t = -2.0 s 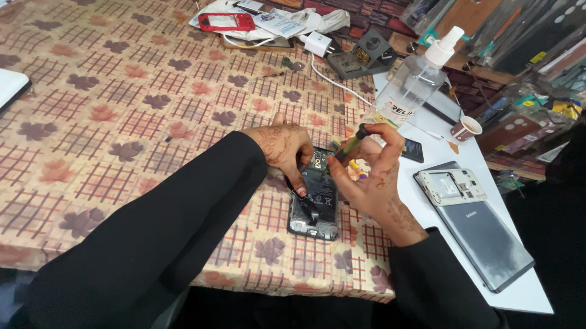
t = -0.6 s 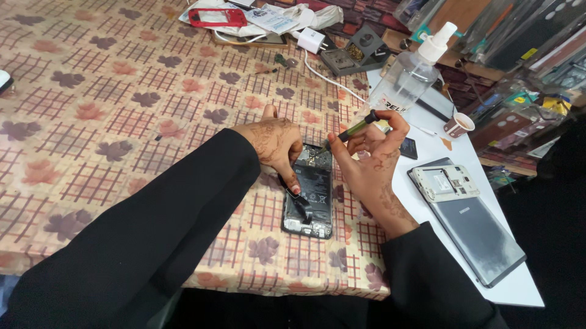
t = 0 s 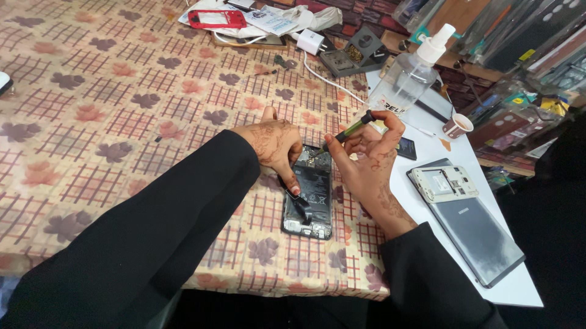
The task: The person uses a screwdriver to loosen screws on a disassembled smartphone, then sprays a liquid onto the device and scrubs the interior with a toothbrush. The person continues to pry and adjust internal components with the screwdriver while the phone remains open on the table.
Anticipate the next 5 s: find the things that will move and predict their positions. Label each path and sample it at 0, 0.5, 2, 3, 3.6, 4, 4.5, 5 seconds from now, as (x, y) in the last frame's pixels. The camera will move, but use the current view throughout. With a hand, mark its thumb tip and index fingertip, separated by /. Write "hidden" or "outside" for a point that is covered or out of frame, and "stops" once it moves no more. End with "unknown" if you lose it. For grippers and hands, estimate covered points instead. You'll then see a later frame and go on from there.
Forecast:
green and black screwdriver: (349, 131) (351, 130) (332, 136) (329, 131) (327, 131) (329, 131) stops
right hand: (331, 138)/(372, 114) (337, 134)/(377, 111) (315, 152)/(354, 123) (328, 139)/(346, 105) (324, 143)/(342, 116) (327, 140)/(349, 116) (326, 133)/(349, 117) (330, 141)/(356, 118)

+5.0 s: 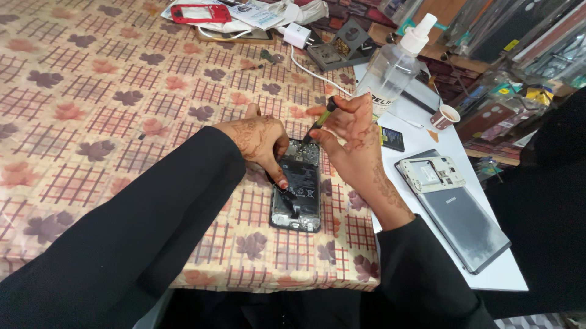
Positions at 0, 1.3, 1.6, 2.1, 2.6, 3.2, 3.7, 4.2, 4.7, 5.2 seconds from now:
opened black smartphone: (298, 186) (297, 185) (298, 186) (297, 186) (297, 187) (296, 187) (296, 186) (297, 183) (287, 175) (288, 169)
green and black screwdriver: (319, 123) (319, 119) (300, 117) (312, 115) (322, 118) (322, 114) (321, 155) hidden hidden hidden
left hand: (279, 188)/(269, 161) (280, 188)/(268, 163) (280, 185)/(266, 163) (265, 191)/(266, 166) (277, 165)/(281, 154) (280, 163)/(291, 137) (280, 166)/(288, 134) (280, 162)/(289, 136) (280, 143)/(292, 120) (289, 97)/(290, 112)
right hand: (316, 134)/(340, 111) (306, 133)/(338, 103) (296, 128)/(307, 98) (302, 121)/(323, 85) (313, 124)/(337, 97) (314, 135)/(325, 82) (312, 171)/(315, 120) (303, 231)/(299, 122) (298, 162)/(297, 116) (293, 168)/(292, 137)

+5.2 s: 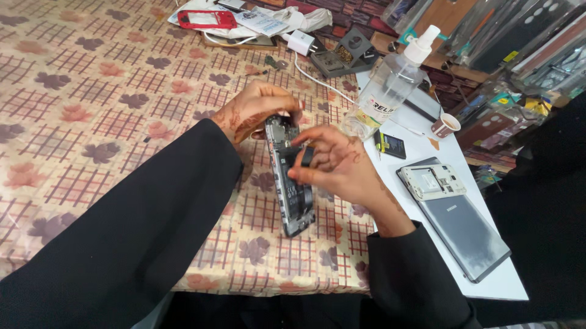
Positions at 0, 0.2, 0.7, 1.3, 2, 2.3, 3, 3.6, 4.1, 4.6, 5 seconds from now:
left hand: (294, 105)/(295, 119) (298, 87)/(293, 113) (283, 76)/(278, 118) (272, 74)/(271, 118) (262, 69)/(266, 118) (261, 68)/(267, 116) (263, 69)/(270, 117) stops
right hand: (296, 175)/(296, 144) (306, 156)/(303, 145) (291, 155)/(297, 138) (286, 162)/(282, 146) (287, 190)/(282, 149) (283, 177)/(282, 142) (288, 158)/(281, 142) (290, 148)/(287, 139) (289, 152)/(287, 144) (287, 157)/(282, 146) (286, 159)/(282, 148)

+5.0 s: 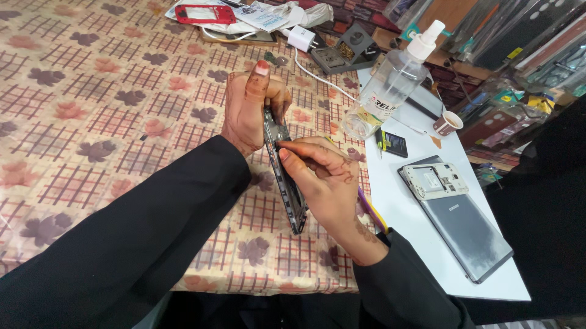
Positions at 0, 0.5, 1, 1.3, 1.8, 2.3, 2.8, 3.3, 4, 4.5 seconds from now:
opened black smartphone: (284, 172) (284, 171) (286, 172) (286, 174) (285, 176) (288, 176) (280, 168) (276, 162) stops
left hand: (259, 64)/(270, 117) (257, 66)/(268, 117) (260, 67)/(270, 117) (265, 68)/(270, 116) (263, 73)/(265, 116) (265, 76)/(268, 118) (249, 69)/(262, 116) (241, 63)/(257, 112) (239, 62)/(259, 110) (243, 65)/(259, 113)
right hand: (286, 157)/(282, 146) (284, 158)/(279, 145) (287, 156)/(283, 145) (287, 155)/(282, 146) (287, 160)/(279, 153) (285, 160)/(279, 147) (264, 185)/(272, 145) (266, 166)/(267, 139) (263, 167)/(268, 142) (265, 167)/(294, 141)

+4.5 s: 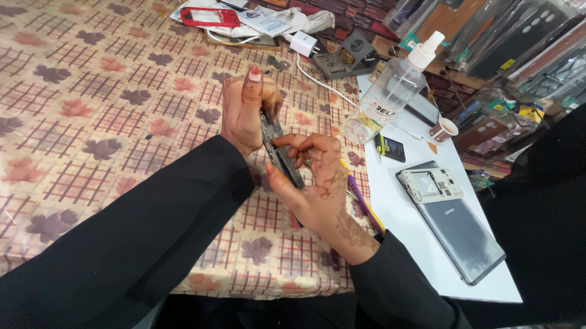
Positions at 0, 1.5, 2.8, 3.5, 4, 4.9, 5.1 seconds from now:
opened black smartphone: (283, 163) (316, 161) (315, 166) (313, 172) (311, 170) (307, 126) (310, 127)
clear spray bottle: (395, 88) (395, 88) (395, 88) (397, 83) (419, 89) (406, 99) (390, 105)
left hand: (253, 70)/(265, 116) (307, 136)/(315, 129) (310, 133)/(305, 135) (307, 148)/(313, 141) (302, 156)/(317, 132) (297, 120)/(306, 95) (303, 145)/(312, 95)
right hand: (271, 168)/(301, 144) (318, 135)/(336, 113) (328, 134)/(329, 117) (376, 81)/(458, 39) (454, 65)/(517, 33) (390, 80)/(457, 42) (376, 84)/(442, 41)

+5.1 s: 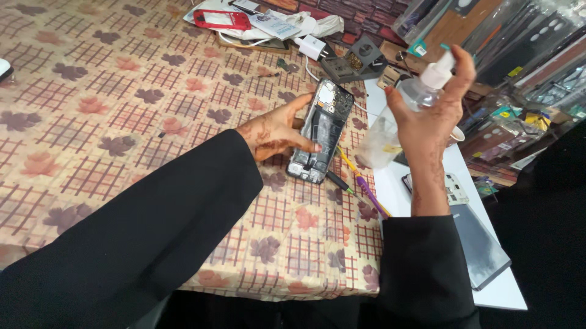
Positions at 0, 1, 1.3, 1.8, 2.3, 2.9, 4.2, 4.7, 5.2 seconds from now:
opened black smartphone: (321, 132) (320, 125) (314, 96) (299, 55) (298, 53) (303, 52) (339, 153) (339, 133) (324, 88)
clear spray bottle: (405, 111) (424, 107) (469, 151) (381, 163) (373, 164) (381, 160) (400, 107) (407, 102) (402, 104)
left hand: (315, 149)/(324, 100) (313, 141)/(316, 119) (310, 109)/(300, 91) (301, 84)/(288, 56) (301, 80)/(286, 54) (301, 80)/(284, 53) (309, 150)/(333, 132) (306, 131)/(326, 120) (305, 109)/(311, 86)
right hand: (389, 90)/(458, 49) (422, 98)/(509, 45) (515, 129)/(492, 50) (357, 158)/(364, 80) (344, 162)/(338, 94) (348, 152)/(351, 87) (388, 98)/(464, 61) (388, 96)/(472, 71) (388, 106)/(418, 91)

